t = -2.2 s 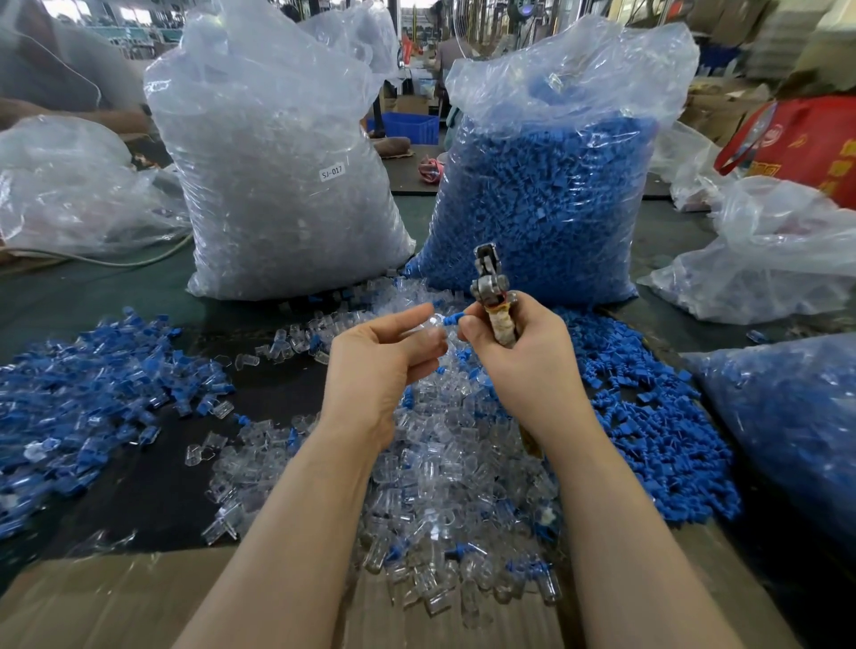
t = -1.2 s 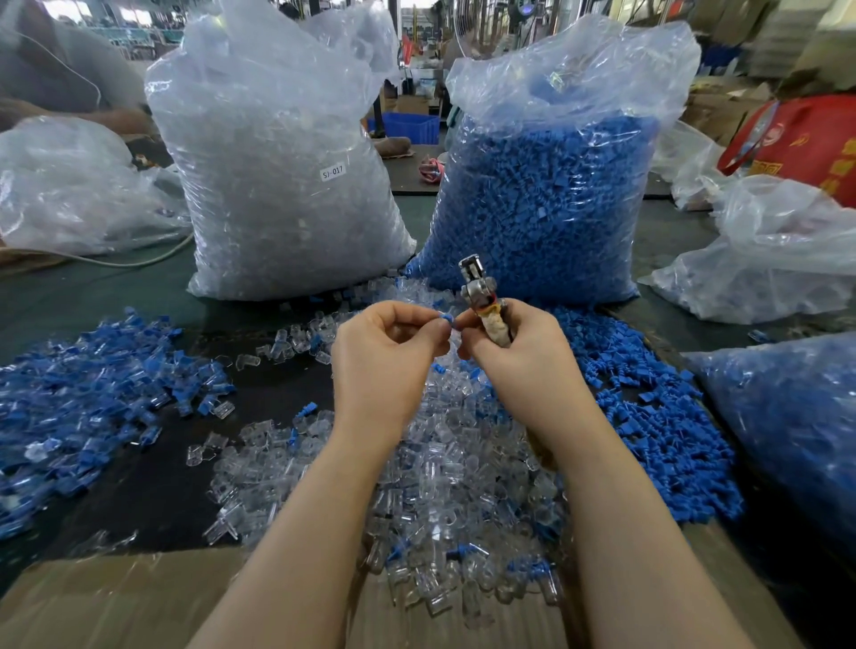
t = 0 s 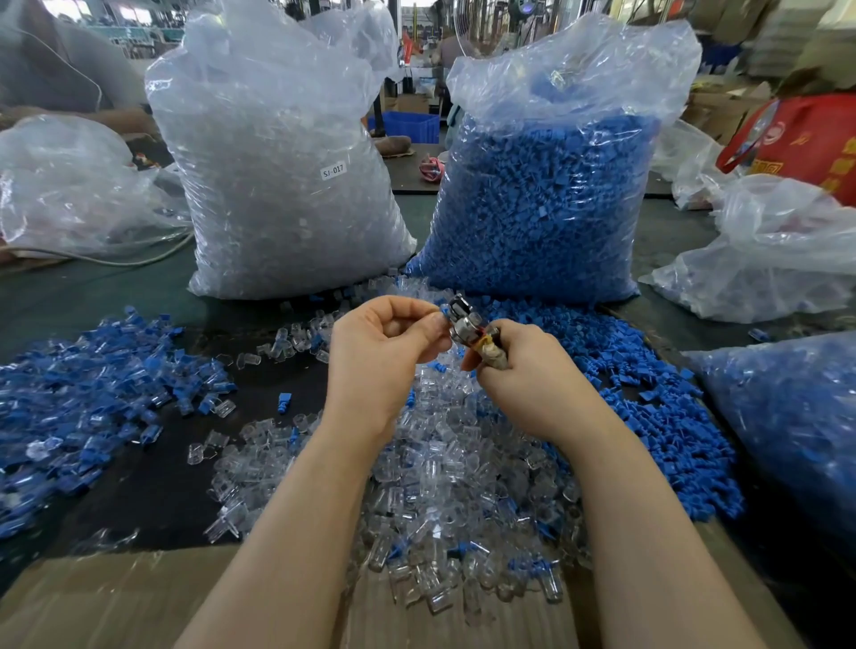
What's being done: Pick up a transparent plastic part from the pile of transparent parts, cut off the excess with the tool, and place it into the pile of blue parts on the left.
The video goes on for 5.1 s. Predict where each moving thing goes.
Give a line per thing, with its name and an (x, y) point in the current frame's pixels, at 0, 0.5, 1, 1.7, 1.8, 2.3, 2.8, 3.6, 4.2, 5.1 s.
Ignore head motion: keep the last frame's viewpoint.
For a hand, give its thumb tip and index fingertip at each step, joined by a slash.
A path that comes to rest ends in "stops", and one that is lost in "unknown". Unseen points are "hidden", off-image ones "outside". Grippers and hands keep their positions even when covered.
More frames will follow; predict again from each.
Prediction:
cutting pliers with taped handle: (477, 336) (544, 333) (544, 363) (514, 360) (508, 361) (507, 353) (500, 304) (494, 302) (486, 319) (475, 333)
transparent plastic part: hidden hidden hidden (362, 367) (370, 358) (419, 345) (440, 332) (450, 326) (437, 310) (442, 312)
small blue plastic insert: hidden hidden hidden hidden hidden hidden (462, 327) (458, 319) (442, 304) (448, 307)
right hand: (479, 361)/(467, 364) (544, 355)/(557, 362) (545, 387)/(563, 387) (503, 378)/(525, 385) (504, 379)/(524, 385) (501, 369)/(518, 380) (470, 327)/(475, 330) (465, 320)/(469, 319) (469, 352)/(464, 346) (476, 363)/(461, 368)

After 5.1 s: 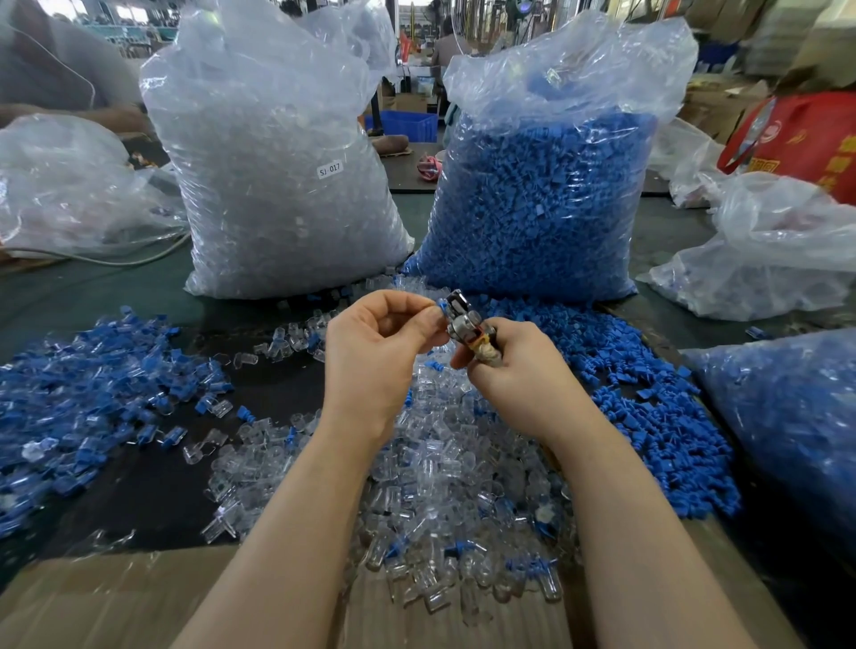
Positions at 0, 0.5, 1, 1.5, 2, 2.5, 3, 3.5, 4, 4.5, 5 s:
cutting pliers with taped handle: (472, 332) (490, 330) (530, 337) (522, 359) (528, 359) (532, 302) (504, 303) (507, 300) (504, 298) (498, 298) (484, 318)
transparent plastic part: (439, 310) (308, 292) hidden hidden hidden hidden hidden hidden hidden hidden hidden
small blue plastic insert: (444, 305) (311, 285) hidden hidden hidden hidden hidden hidden hidden hidden hidden
transparent plastic part: hidden hidden hidden hidden hidden (411, 321) (443, 320) (453, 324) (452, 317) (457, 325) (440, 312)
small blue plastic insert: hidden hidden hidden hidden hidden hidden (465, 319) (463, 324) (462, 314) (464, 320) (444, 307)
left hand: (436, 315)/(436, 310) (310, 294)/(311, 291) (194, 322)/(199, 310) (354, 380)/(357, 360) (357, 384)/(351, 379) (415, 323)/(398, 319) (445, 327)/(439, 318) (454, 326)/(448, 314) (456, 320)/(455, 305) (458, 325)/(462, 311) (439, 315)/(437, 310)
right hand: (473, 361)/(458, 366) (485, 349)/(496, 362) (534, 362)/(547, 366) (531, 387)/(545, 381) (538, 391)/(549, 384) (491, 324)/(507, 329) (467, 327)/(465, 317) (457, 326)/(477, 318) (465, 318)/(479, 327) (469, 326)/(471, 332) (464, 337)/(475, 351)

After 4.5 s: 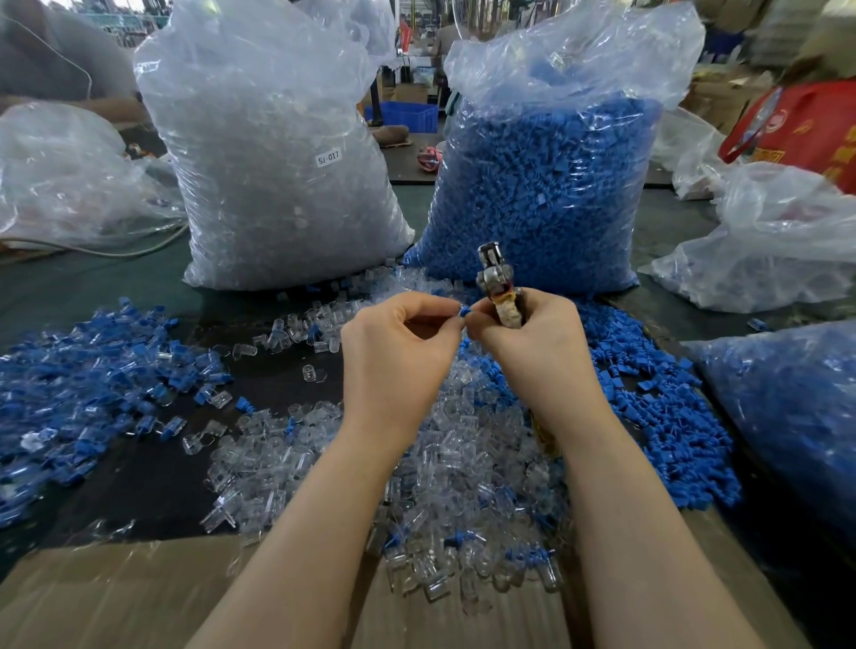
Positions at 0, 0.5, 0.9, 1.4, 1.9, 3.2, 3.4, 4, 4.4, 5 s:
cutting pliers with taped handle: (499, 289) (484, 309) (477, 317) (475, 319) (520, 329) (523, 352) (532, 331) (522, 287) (491, 295) (502, 284)
transparent plastic part: (457, 316) (440, 303) (445, 301) (443, 299) (255, 300) hidden hidden hidden hidden hidden
small blue plastic insert: (464, 310) (444, 297) (449, 294) (446, 292) (255, 293) hidden hidden hidden hidden hidden
transparent plastic part: hidden hidden hidden hidden hidden hidden (343, 340) (441, 325) (455, 323) (449, 312)
small blue plastic insert: hidden hidden hidden hidden hidden hidden hidden (477, 313) (461, 316) (455, 303)
left hand: (458, 316)/(463, 302) (439, 306)/(437, 300) (441, 304)/(441, 298) (442, 303)/(440, 297) (260, 296)/(264, 293) (326, 372)/(319, 376) (337, 336)/(343, 337) (436, 326)/(441, 320) (458, 327)/(456, 322) (452, 315)/(447, 313)
right hand: (470, 317)/(472, 323) (464, 328)/(475, 342) (461, 336)/(471, 341) (476, 343)/(472, 348) (522, 351)/(534, 359) (529, 378)/(543, 379) (527, 357)/(550, 357) (483, 312)/(488, 310) (463, 319)/(464, 315) (462, 304)/(470, 303)

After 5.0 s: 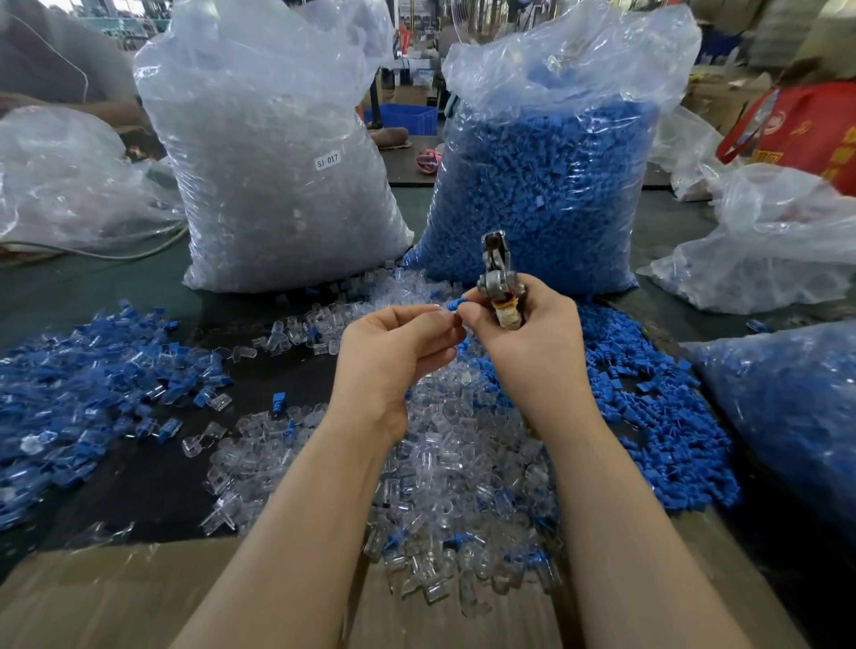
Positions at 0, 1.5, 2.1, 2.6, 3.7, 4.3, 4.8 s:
cutting pliers with taped handle: (500, 286) (480, 318) (476, 323) (542, 347) (527, 359) (531, 334) (529, 323)
left hand: (451, 317)/(446, 315) (441, 305)/(444, 303) (438, 306)/(441, 305) (171, 347)/(179, 339) (211, 393)/(200, 387) (254, 387)/(264, 376) (260, 395)/(296, 361)
right hand: (461, 306)/(469, 305) (467, 337)/(472, 341) (469, 343)/(476, 349) (544, 378)/(560, 375) (537, 388)/(550, 384) (529, 361)/(552, 364) (528, 347)/(547, 347)

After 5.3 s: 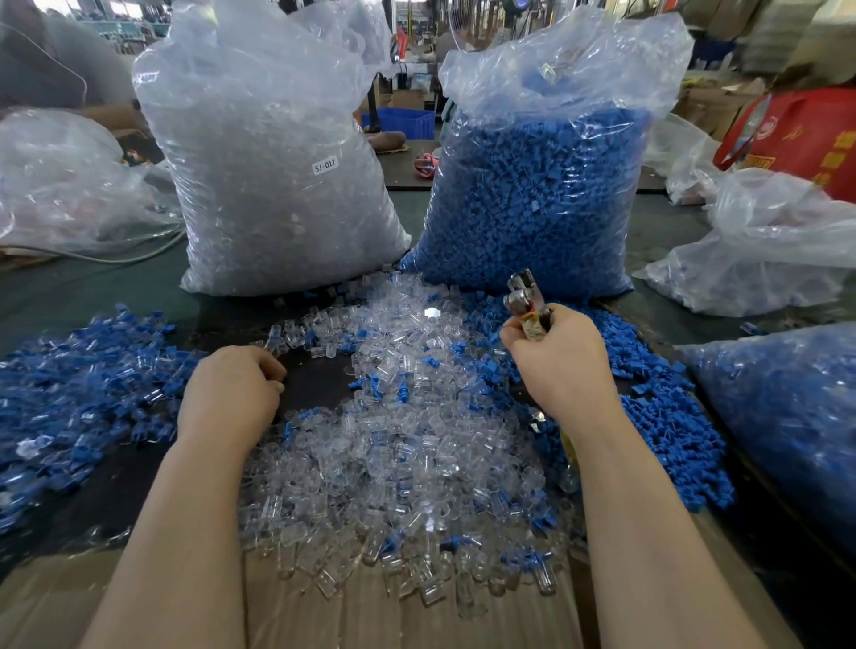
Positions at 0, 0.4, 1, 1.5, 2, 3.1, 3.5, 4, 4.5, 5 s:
cutting pliers with taped handle: (528, 308) (530, 291) (502, 286) (491, 291) (489, 302) (472, 324) (486, 326) (472, 336) (442, 346) (548, 328)
transparent plastic part: hidden (369, 311) (436, 309) (447, 309) (442, 305) (442, 304) (224, 326) hidden hidden hidden
small blue plastic insert: hidden (483, 313) (452, 306) (452, 303) (446, 300) (447, 298) (224, 319) hidden hidden hidden
left hand: (271, 378)/(282, 372) (371, 311)/(368, 312) (433, 309)/(433, 305) (451, 315)/(449, 310) (440, 308)/(438, 307) (437, 310)/(440, 307) (226, 317)/(230, 314) (348, 273)/(358, 294) (431, 324)/(429, 333) (352, 368)/(323, 354)
right hand: (504, 320)/(513, 334) (493, 306)/(493, 314) (462, 300)/(468, 307) (459, 303)/(468, 309) (468, 327)/(469, 331) (469, 347)/(465, 352) (477, 347)/(492, 353) (475, 352)/(489, 356) (458, 369)/(465, 342) (551, 375)/(590, 362)

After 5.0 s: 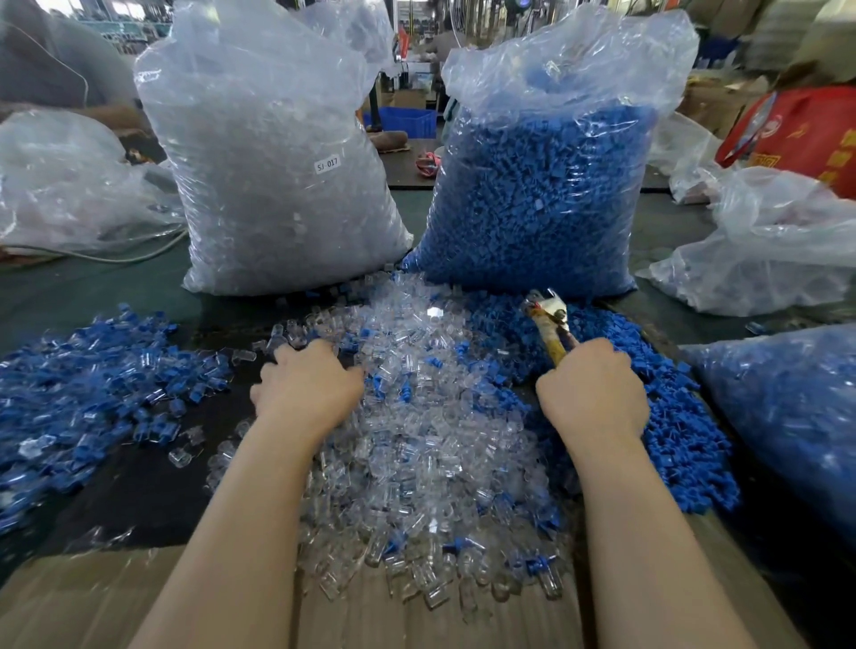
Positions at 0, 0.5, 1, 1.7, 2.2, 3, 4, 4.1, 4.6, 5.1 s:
cutting pliers with taped handle: (551, 328) (513, 344) (517, 316) (496, 289) (491, 288) (485, 284) (477, 277) (476, 278) (463, 315) (455, 326)
transparent plastic part: hidden hidden hidden hidden hidden (430, 337) (451, 330) (448, 327) (411, 301) (405, 296)
small blue plastic insert: hidden hidden hidden hidden hidden (464, 334) (459, 326) (455, 323) (415, 294) (410, 291)
left hand: (354, 368)/(324, 354) (388, 376)/(368, 356) (389, 372)/(382, 363) (406, 351)/(408, 340) (424, 376)/(416, 357) (434, 342)/(432, 335) (459, 334)/(451, 330) (456, 329)/(446, 328) (409, 302)/(409, 302) (403, 300)/(405, 296)
right hand: (554, 376)/(594, 363) (528, 381)/(546, 375) (525, 358)/(533, 355) (486, 334)/(483, 332) (480, 332)/(478, 329) (469, 332)/(469, 327) (467, 330)/(458, 323) (465, 330)/(456, 322) (466, 381)/(458, 360) (469, 392)/(463, 368)

